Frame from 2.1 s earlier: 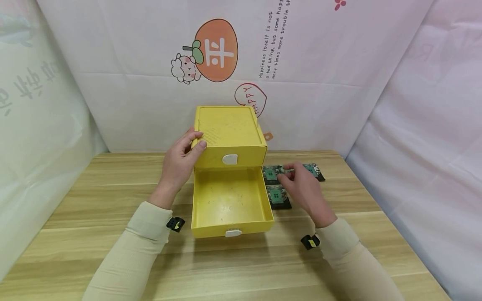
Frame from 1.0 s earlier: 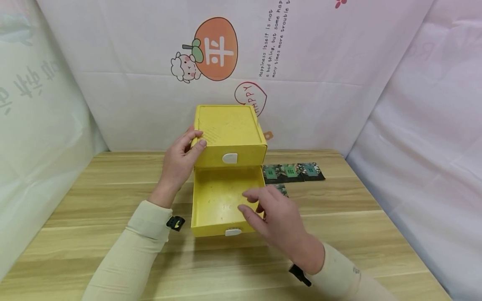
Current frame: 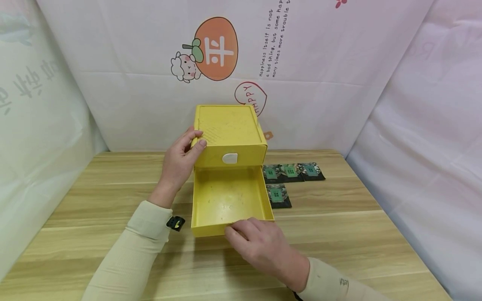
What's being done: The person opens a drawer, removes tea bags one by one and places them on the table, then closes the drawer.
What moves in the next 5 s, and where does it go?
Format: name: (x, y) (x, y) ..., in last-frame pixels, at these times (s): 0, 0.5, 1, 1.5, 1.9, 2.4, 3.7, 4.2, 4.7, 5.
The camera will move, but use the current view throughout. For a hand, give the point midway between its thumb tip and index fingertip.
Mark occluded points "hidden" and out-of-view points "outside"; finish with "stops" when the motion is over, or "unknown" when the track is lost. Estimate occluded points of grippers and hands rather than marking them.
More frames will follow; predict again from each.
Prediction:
yellow plastic drawer with white handle: (230, 205) (230, 205) (229, 199) (229, 193) (228, 188) (226, 183) (221, 175) (221, 175) (228, 175) (228, 175)
right hand: (235, 230) (235, 231) (234, 220) (234, 207) (233, 199) (230, 189) (230, 173) (231, 173) (232, 191) (234, 193)

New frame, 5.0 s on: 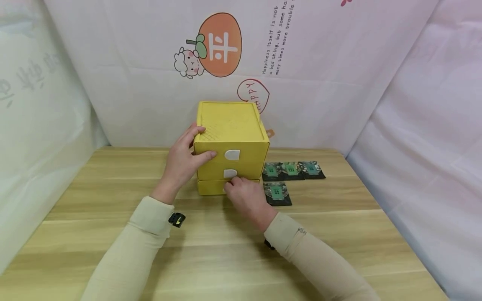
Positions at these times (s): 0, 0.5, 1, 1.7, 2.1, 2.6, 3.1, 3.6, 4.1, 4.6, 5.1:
yellow plastic drawer with white handle: (224, 187) (225, 191) (226, 194) (226, 199) (227, 203) (228, 206) (228, 209) (229, 212) stops
right hand: (235, 190) (235, 192) (237, 198) (238, 206) (239, 214) (237, 223) (240, 228) (240, 234) (242, 234) (235, 232) (242, 203)

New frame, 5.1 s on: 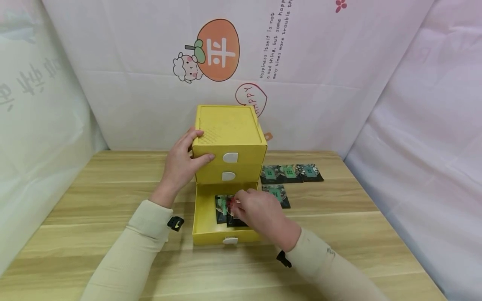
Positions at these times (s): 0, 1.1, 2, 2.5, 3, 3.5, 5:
right hand: (240, 205) (244, 217) (245, 216) (244, 214) (243, 210) (243, 207) (240, 213)

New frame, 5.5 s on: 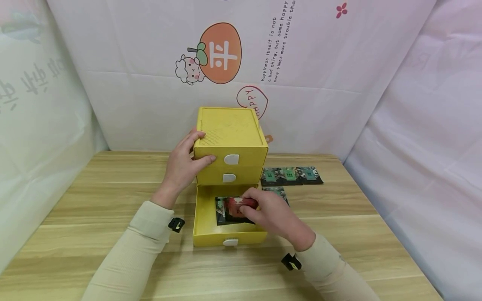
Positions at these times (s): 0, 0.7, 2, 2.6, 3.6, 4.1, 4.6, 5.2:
red and black tea bag: (240, 210) (251, 197) (289, 174) (299, 181) (299, 194) (299, 196) stops
right hand: (247, 208) (258, 194) (294, 167) (302, 176) (306, 191) (307, 194) stops

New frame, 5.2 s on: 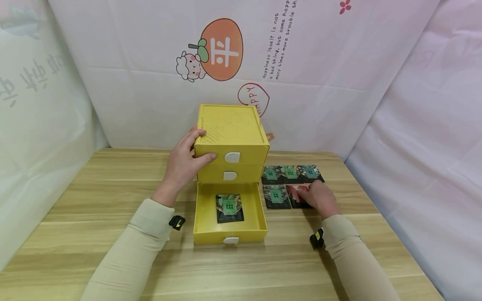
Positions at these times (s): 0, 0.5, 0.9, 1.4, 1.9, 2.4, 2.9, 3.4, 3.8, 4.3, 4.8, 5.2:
right hand: (308, 195) (308, 193) (310, 179) (297, 166) (269, 176) (245, 201) (238, 210) (236, 211) (237, 212) (237, 213) (236, 212) (235, 209)

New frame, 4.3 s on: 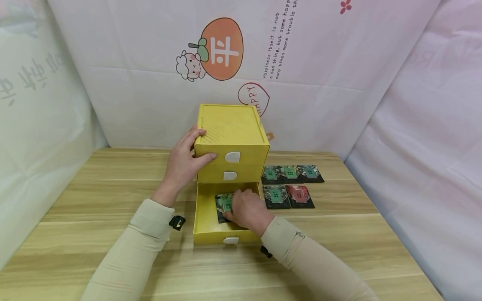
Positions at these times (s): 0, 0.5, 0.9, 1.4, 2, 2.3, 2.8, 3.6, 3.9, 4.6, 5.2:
green and black tea bag: (228, 207) (228, 208) (227, 208) (226, 207) (222, 206) (222, 206) (222, 206) (218, 208) (222, 205) (237, 192) (270, 175)
right hand: (237, 212) (236, 212) (235, 209) (233, 206) (234, 208) (234, 208) (234, 210) (232, 204) (235, 202) (254, 192) (287, 180)

